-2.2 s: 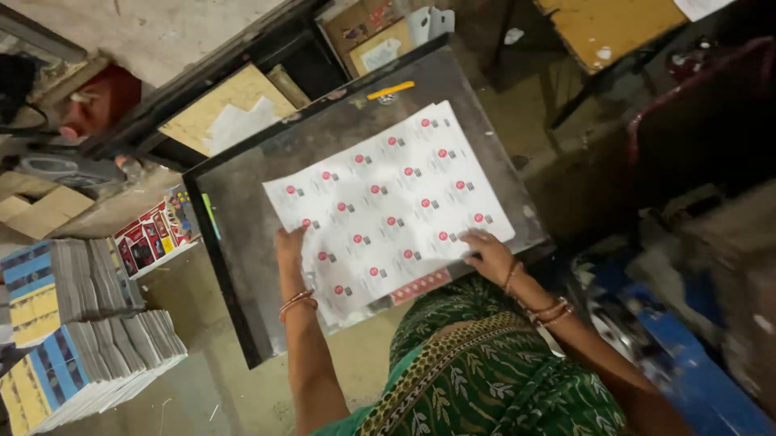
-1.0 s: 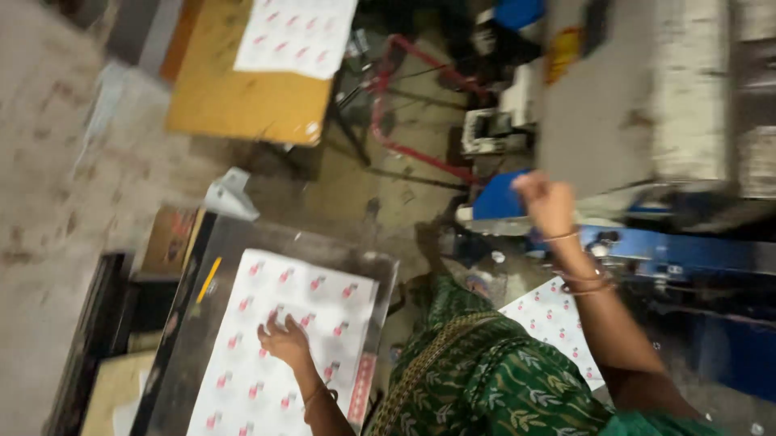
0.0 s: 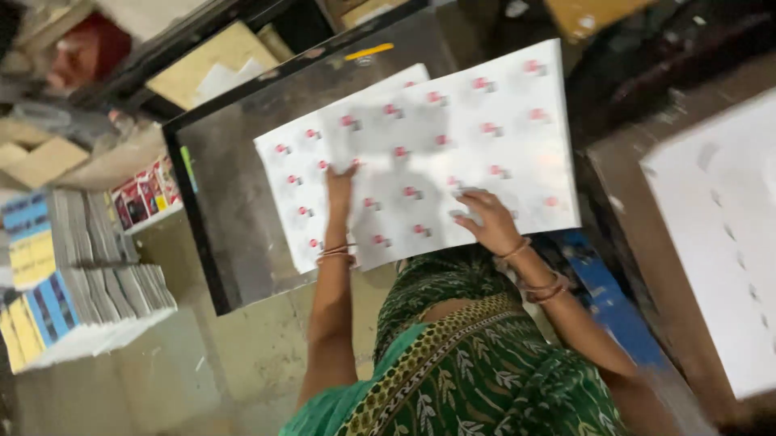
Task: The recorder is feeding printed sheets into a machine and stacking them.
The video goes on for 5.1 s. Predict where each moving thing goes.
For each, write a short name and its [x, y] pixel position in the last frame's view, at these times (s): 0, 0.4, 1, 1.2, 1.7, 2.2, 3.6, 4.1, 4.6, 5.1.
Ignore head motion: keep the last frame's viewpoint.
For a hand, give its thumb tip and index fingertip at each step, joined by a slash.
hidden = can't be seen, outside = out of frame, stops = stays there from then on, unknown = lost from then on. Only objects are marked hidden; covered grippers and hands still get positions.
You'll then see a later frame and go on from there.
white sheet with red logos: [446, 157] [373, 181] [392, 182] [387, 167] [387, 167] [387, 167] hidden hidden hidden hidden
white sheet with red logos: hidden hidden hidden hidden outside [674, 209] [412, 186] [412, 186] [412, 186] hidden
white sheet with red logos: hidden hidden hidden hidden hidden outside outside outside outside [402, 178]
left hand: [352, 168]/[353, 160] [283, 168]/[259, 159] [301, 137]/[289, 128] [381, 144]/[371, 126] [490, 158]/[494, 141] [522, 183]/[518, 174] [366, 150]/[358, 134] [487, 171]/[490, 153] [521, 207]/[521, 182] [315, 181]/[308, 175]
right hand: [458, 221]/[456, 194] [462, 238]/[477, 194] [494, 231]/[511, 204] [513, 241]/[522, 228] outside [527, 203]/[526, 191] [523, 248]/[532, 230] outside [677, 227]/[690, 227] [473, 236]/[479, 211]

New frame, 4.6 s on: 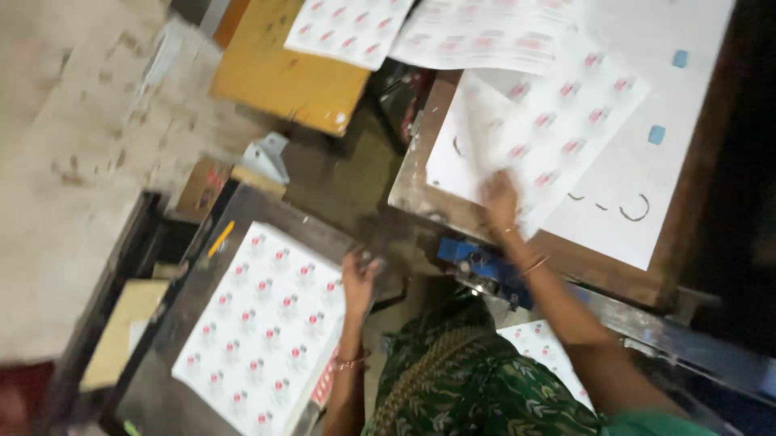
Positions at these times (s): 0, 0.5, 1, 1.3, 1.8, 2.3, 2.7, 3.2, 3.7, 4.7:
white sheet with red logos: [552, 139] [280, 317] [301, 321] [301, 320] [267, 325] [267, 325] [267, 325] hidden hidden hidden
white sheet with red logos: [485, 30] [485, 30] hidden hidden hidden [649, 80] [376, 221] [283, 337] [293, 323] [279, 310]
white sheet with red logos: hidden hidden hidden hidden hidden [510, 18] [510, 18] hidden hidden outside
left hand: [375, 262]/[361, 247] [241, 368]/[235, 367] [218, 356]/[208, 351] [214, 352]/[212, 352] [340, 283]/[327, 271] [367, 258]/[356, 246] [317, 271]/[312, 283] [229, 389]/[207, 401] [224, 352]/[219, 343] [375, 251]/[365, 236]
right hand: [485, 183]/[489, 177] [365, 310]/[353, 289] [405, 287]/[387, 258] [386, 289]/[379, 261] [495, 225]/[497, 229] [622, 147]/[623, 135] [358, 313]/[340, 297] [378, 321]/[355, 289] [397, 288]/[389, 258] [702, 135]/[767, 145]

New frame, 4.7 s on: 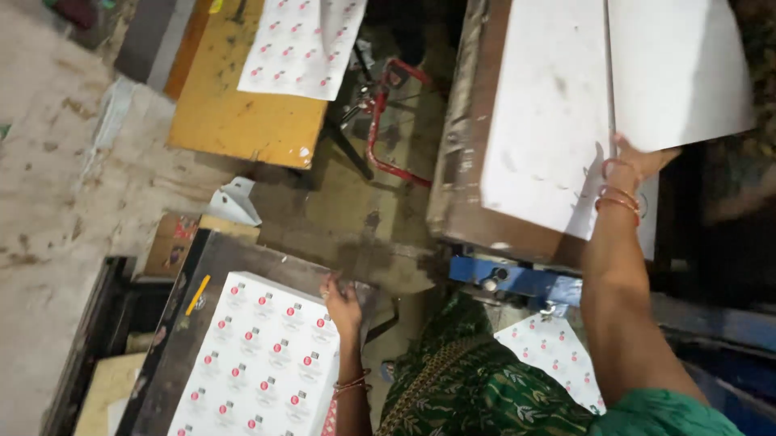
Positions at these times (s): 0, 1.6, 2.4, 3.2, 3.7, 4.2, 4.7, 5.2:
white sheet with red logos: [673, 73] [287, 375] [269, 348] hidden hidden hidden hidden hidden
white sheet with red logos: hidden hidden [674, 66] [288, 360] [302, 362] [287, 358] stops
white sheet with red logos: hidden hidden hidden hidden hidden hidden outside [602, 85]
left hand: [351, 284]/[338, 271] [213, 415]/[187, 420] [337, 286]/[321, 278] [247, 428]/[244, 425] [221, 420]/[208, 419] [240, 380]/[222, 382] [325, 288]/[312, 280] [356, 294]/[342, 283]
right hand: [624, 132]/[678, 133] [391, 315]/[387, 291] [653, 123]/[732, 112] [366, 348]/[349, 336] [392, 313]/[372, 280] [408, 304]/[397, 282] [636, 159]/[685, 134] [552, 147]/[561, 140]

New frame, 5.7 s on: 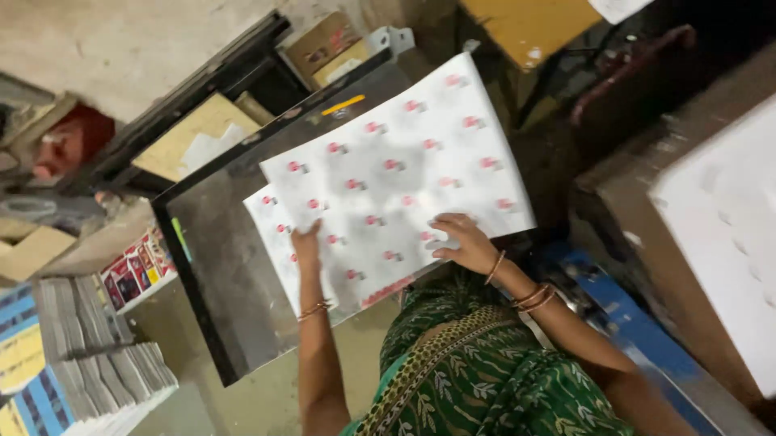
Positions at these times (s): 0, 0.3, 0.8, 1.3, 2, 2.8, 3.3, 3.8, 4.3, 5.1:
white sheet with red logos: [394, 182] [365, 214] [375, 216] [352, 207] [352, 207] hidden hidden hidden hidden hidden
white sheet with red logos: hidden hidden hidden hidden [769, 220] [382, 219] [378, 220] [383, 205] stops
white sheet with red logos: hidden hidden hidden hidden outside hidden hidden hidden outside [419, 198]
left hand: [322, 220]/[315, 218] [274, 233]/[258, 231] [278, 196]/[274, 192] [439, 203]/[436, 185] [532, 211]/[528, 199] [284, 228]/[263, 228] [309, 186]/[297, 178] [541, 188]/[555, 180] [522, 200]/[524, 191] [340, 250]/[336, 243]
right hand: [435, 258]/[430, 225] [440, 261]/[439, 226] [472, 245]/[485, 213] [653, 258]/[646, 261] [678, 210]/[692, 207] [456, 257]/[459, 222] [463, 257]/[473, 215] [486, 273]/[488, 263] outside [457, 253]/[456, 231]

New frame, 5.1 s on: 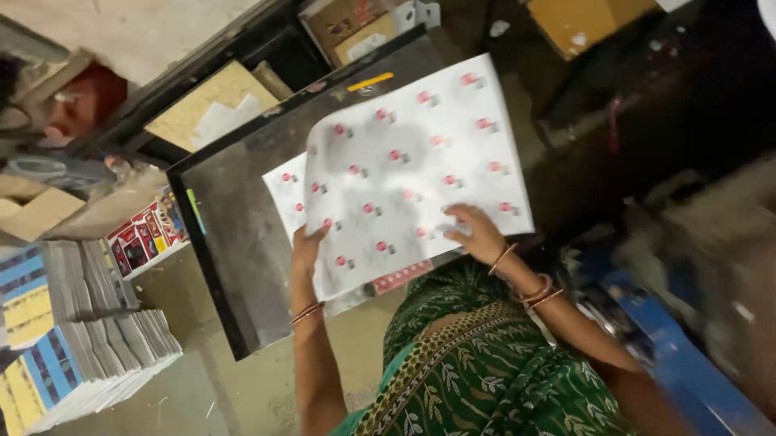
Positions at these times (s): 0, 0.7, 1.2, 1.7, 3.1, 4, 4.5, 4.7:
white sheet with red logos: [412, 176] [388, 186] [359, 182] stops
left hand: [330, 224]/[326, 216] [293, 156]/[290, 149] [388, 171]/[414, 164] [450, 197]/[459, 187] [469, 181]/[474, 171] [446, 169]/[453, 165] [453, 156]/[463, 160] [449, 159]/[460, 164]
right hand: [448, 233]/[448, 211] [480, 230]/[497, 194] [397, 252]/[369, 226] [405, 266]/[403, 233] [422, 251]/[427, 228] [420, 238]/[417, 225] [411, 305]/[384, 272] [418, 282]/[399, 226]

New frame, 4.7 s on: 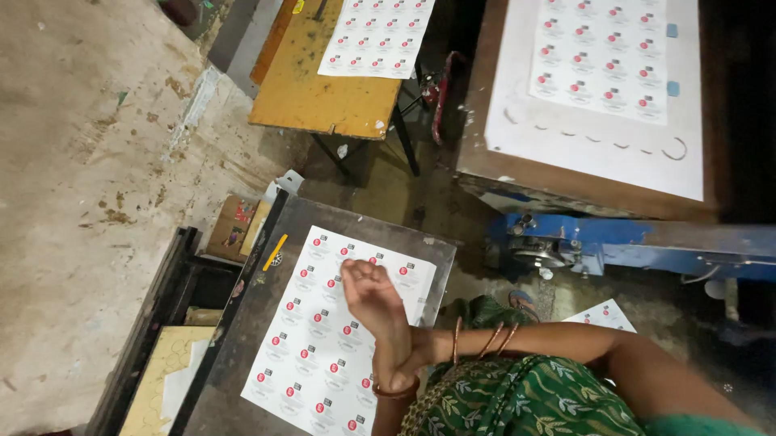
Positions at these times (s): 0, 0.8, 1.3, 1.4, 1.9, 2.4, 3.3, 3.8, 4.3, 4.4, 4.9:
white sheet with red logos: [600, 51] hidden hidden hidden [691, 41] [381, 254] [349, 322] [352, 308] stops
white sheet with red logos: [378, 34] [378, 34] [378, 34] [378, 34] [378, 34] [378, 34] hidden hidden outside [738, 49] [373, 237]
left hand: [353, 266]/[363, 264] [373, 259]/[377, 252] [451, 234]/[450, 225] [445, 220]/[442, 206] [445, 220]/[435, 209] [323, 326]/[322, 329] [261, 358]/[257, 363] [375, 274]/[365, 266] [412, 242]/[402, 234] [427, 246]/[415, 237] [333, 325]/[324, 323]
right hand: [400, 376]/[358, 343] [403, 350]/[406, 335] [450, 318]/[444, 298] [481, 279]/[474, 272] [582, 127]/[617, 109] [425, 278]/[417, 266] [449, 292]/[435, 251] [548, 214]/[550, 212] [747, 100]/outside [671, 114]/[694, 117] [435, 299]/[414, 282]

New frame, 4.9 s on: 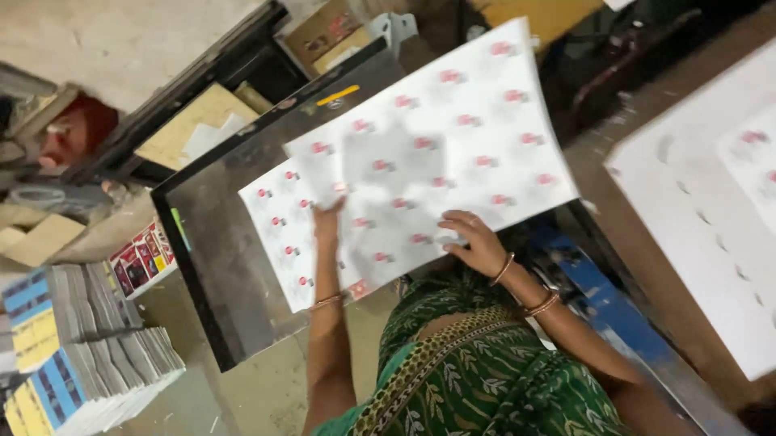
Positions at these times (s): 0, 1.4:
white sheet with red logos: [430, 157] [363, 204]
left hand: [343, 204]/[336, 196] [449, 194]/[447, 177]
right hand: [443, 251]/[437, 225] [630, 262]/[623, 264]

